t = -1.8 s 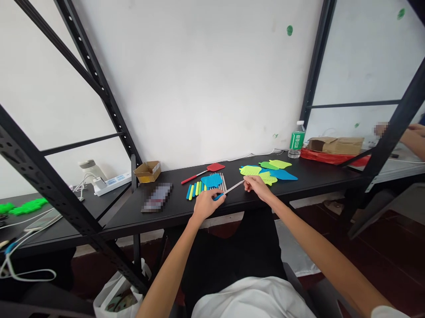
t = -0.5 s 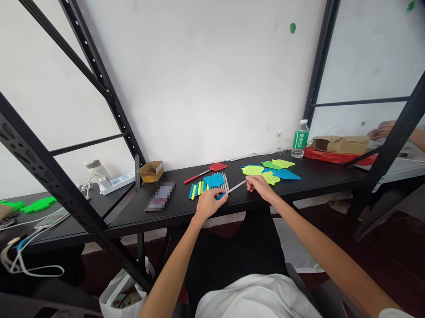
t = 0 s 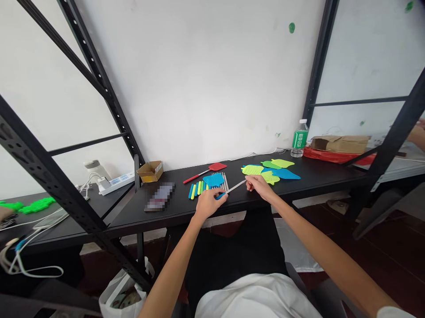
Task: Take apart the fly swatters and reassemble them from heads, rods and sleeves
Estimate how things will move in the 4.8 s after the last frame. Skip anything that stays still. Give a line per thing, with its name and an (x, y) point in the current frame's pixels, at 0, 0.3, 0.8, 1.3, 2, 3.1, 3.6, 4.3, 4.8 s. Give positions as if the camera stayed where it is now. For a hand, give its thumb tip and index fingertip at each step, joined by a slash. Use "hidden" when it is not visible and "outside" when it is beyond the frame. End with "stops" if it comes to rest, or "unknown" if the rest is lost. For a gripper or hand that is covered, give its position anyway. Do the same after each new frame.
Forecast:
metal rod with blue sleeve: (230, 190) (230, 190) (230, 190) (229, 190) (229, 190) (229, 191) (232, 185) (227, 182) (228, 184)
left hand: (227, 194)/(226, 194) (226, 195)/(226, 194) (227, 194)/(226, 194) (227, 194)/(226, 194) (226, 195)/(225, 194) (226, 195)/(226, 194) (224, 191)/(223, 187) (211, 180)/(211, 193) (210, 181)/(209, 194)
right hand: (245, 176)/(250, 187) (245, 177)/(250, 187) (243, 177)/(247, 188) (242, 179)/(246, 189) (243, 180)/(247, 189) (242, 180)/(246, 191) (248, 173)/(250, 181) (244, 178)/(243, 178) (244, 178)/(246, 185)

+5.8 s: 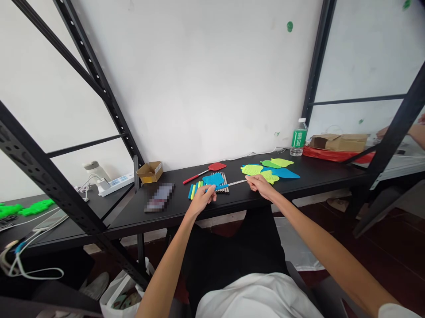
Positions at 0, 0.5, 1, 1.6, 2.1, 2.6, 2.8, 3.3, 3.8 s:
metal rod with blue sleeve: (229, 185) (229, 185) (228, 186) (228, 189) (205, 170) (206, 172) stops
left hand: (216, 185)/(215, 198) (218, 189)/(217, 196) (219, 191)/(216, 193) (223, 193)/(222, 192) (201, 180)/(206, 183) stops
right hand: (245, 176)/(255, 186) (245, 175)/(256, 185) (245, 175)/(256, 185) (242, 176)/(249, 189) (217, 179)/(218, 169) (204, 186)/(208, 169) stops

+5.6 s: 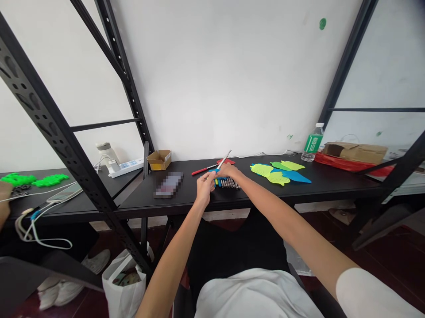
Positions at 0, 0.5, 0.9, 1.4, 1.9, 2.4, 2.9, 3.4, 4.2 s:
metal rod with blue sleeve: (220, 166) (219, 166) (219, 166) (219, 167) (223, 166) (223, 168) (228, 174) stops
blue fly swatter head: (222, 176) (224, 166) (225, 159) (238, 153) (271, 165) (282, 159) (281, 157) (277, 164) (273, 161)
left hand: (216, 172)/(218, 175) (216, 172)/(216, 176) (216, 171)/(217, 176) (217, 172)/(217, 176) (218, 172)/(218, 176) (219, 173)/(219, 177) (226, 180)/(223, 177) stops

